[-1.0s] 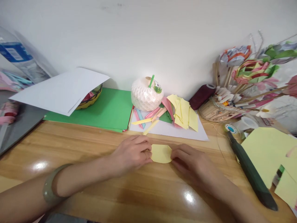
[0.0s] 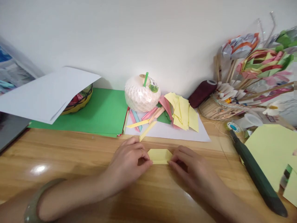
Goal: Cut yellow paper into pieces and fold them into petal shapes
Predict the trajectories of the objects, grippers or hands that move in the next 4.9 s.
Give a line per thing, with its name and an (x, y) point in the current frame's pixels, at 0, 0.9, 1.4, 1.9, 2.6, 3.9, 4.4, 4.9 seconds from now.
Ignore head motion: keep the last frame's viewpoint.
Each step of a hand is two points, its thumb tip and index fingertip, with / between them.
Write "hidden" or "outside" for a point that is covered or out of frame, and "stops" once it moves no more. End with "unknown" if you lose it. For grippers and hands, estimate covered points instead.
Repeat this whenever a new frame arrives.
yellow paper piece with folded corners: (160, 157) (160, 156) (160, 156) (160, 157) (151, 165) (158, 152) stops
left hand: (150, 159)/(148, 163) (148, 156)/(147, 159) (154, 164)/(156, 164) (148, 165)/(144, 169) (150, 166)/(153, 151) (150, 152)/(149, 156) (144, 154)/(144, 157) (148, 154)/(146, 157)
right hand: (173, 159)/(174, 167) (173, 159)/(173, 164) (175, 167)/(165, 165) (185, 166)/(172, 169) (168, 171)/(155, 161) (170, 156)/(167, 158) stops

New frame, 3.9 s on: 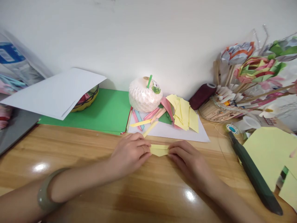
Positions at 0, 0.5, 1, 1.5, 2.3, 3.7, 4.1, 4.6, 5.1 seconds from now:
left hand: (152, 150)/(151, 154) (146, 152)/(146, 154) (149, 152)/(148, 155) (151, 150)/(150, 152) (148, 147)/(149, 150) (150, 153)/(156, 151) (150, 151)/(157, 155) (153, 153)/(154, 157) (145, 149)/(156, 155)
right hand: (171, 154)/(168, 156) (172, 151)/(170, 156) (172, 153)/(170, 156) (171, 151)/(169, 155) (172, 151)/(170, 151) (172, 163)/(170, 157) (172, 160)/(163, 153) (169, 166)/(158, 154) (161, 170)/(151, 160)

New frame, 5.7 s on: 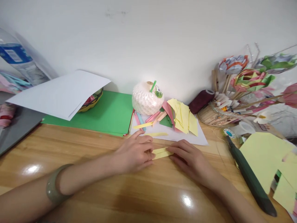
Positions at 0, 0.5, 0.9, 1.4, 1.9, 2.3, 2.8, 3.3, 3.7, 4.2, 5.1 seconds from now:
left hand: (156, 160)/(154, 159) (154, 155)/(152, 157) (149, 157)/(164, 159) (148, 160)/(163, 159) (147, 159)/(162, 159) (147, 157)/(161, 159) (156, 156)/(153, 159) (152, 149)/(150, 152) (150, 149)/(148, 152) (156, 155)/(155, 150) (158, 156)/(159, 162)
right hand: (174, 155)/(167, 150) (171, 153)/(169, 157) (172, 151)/(171, 156) (172, 151)/(171, 157) (174, 152)/(175, 153) (170, 158)/(164, 158) (171, 155)/(164, 155) (167, 147)/(164, 149) (172, 145)/(173, 148) (169, 149)/(169, 153) (167, 157)/(165, 161)

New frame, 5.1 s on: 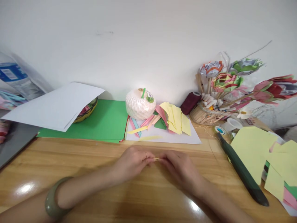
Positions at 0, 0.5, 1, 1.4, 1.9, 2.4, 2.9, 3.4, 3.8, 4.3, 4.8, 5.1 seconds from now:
yellow paper piece with folded corners: (156, 159) (157, 156) (158, 151) (146, 133) (138, 127) (137, 129) stops
rectangular yellow paper piece: hidden hidden (187, 126) (186, 125) (184, 124) (158, 162) (159, 155) stops
left hand: (153, 158)/(154, 164) (148, 153)/(146, 164) (147, 148)/(147, 155) (142, 138)/(144, 129) (148, 149)/(149, 136) (148, 153)/(150, 154) (151, 166)/(148, 165) (144, 156)/(146, 154) (143, 156)/(144, 158) (143, 151)/(144, 157) (141, 158)/(146, 158) (146, 155)/(157, 154)
right hand: (161, 158)/(160, 162) (168, 157)/(165, 163) (172, 150)/(170, 154) (186, 132)/(186, 126) (192, 133)/(190, 131) (176, 155)/(168, 158) (173, 156)/(172, 161) (169, 151)/(170, 154) (169, 152)/(173, 155) (170, 153)/(173, 156) (170, 151)/(172, 156) (171, 150)/(171, 155)

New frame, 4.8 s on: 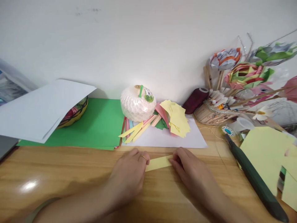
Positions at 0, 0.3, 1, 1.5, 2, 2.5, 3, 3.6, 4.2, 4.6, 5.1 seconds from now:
rectangular yellow paper piece: (158, 163) (159, 163) (162, 164) (159, 164) (157, 165) (167, 155) (160, 165) (156, 175) (157, 173) (160, 172) (160, 171)
left hand: (139, 167)/(145, 166) (145, 163)/(157, 161) (151, 177)/(157, 166) (145, 189)/(145, 177) (138, 186)/(143, 169) (141, 190)/(144, 174) (150, 180)/(161, 161) (152, 179)/(158, 155) (155, 180)/(155, 183) (147, 172)/(158, 166) (152, 197)/(146, 202)
right hand: (173, 158)/(176, 163) (175, 158)/(174, 163) (171, 186)/(166, 166) (147, 209)/(149, 172) (176, 175)/(169, 168) (178, 163)/(175, 159) (169, 176)/(174, 183) (167, 191)/(153, 174) (157, 198)/(164, 191) (163, 185)/(162, 189) (160, 180)/(161, 187)

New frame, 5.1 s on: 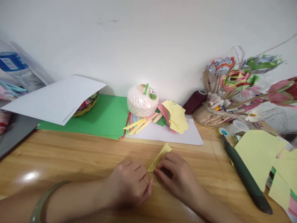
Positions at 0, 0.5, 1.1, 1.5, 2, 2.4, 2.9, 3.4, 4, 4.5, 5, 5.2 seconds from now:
rectangular yellow paper piece: (159, 157) (160, 156) (160, 155) (160, 155) (160, 154) (161, 157) (154, 165) (155, 183) (158, 183) stops
left hand: (151, 178)/(145, 183) (149, 183)/(152, 173) (145, 183)/(152, 172) (144, 181)/(151, 171) (143, 181)/(151, 170) (146, 175)/(150, 167) (148, 161)/(145, 161) (151, 163)/(149, 166) (150, 161)/(152, 163) stops
right hand: (158, 167)/(158, 173) (159, 165)/(160, 171) (160, 163)/(160, 170) (159, 162)/(160, 168) (159, 163)/(160, 165) (165, 167)/(159, 167) (158, 189)/(148, 189) (157, 163)/(162, 163) (163, 166)/(156, 162) (163, 168)/(156, 164) (164, 167)/(156, 166) (163, 168)/(158, 167)

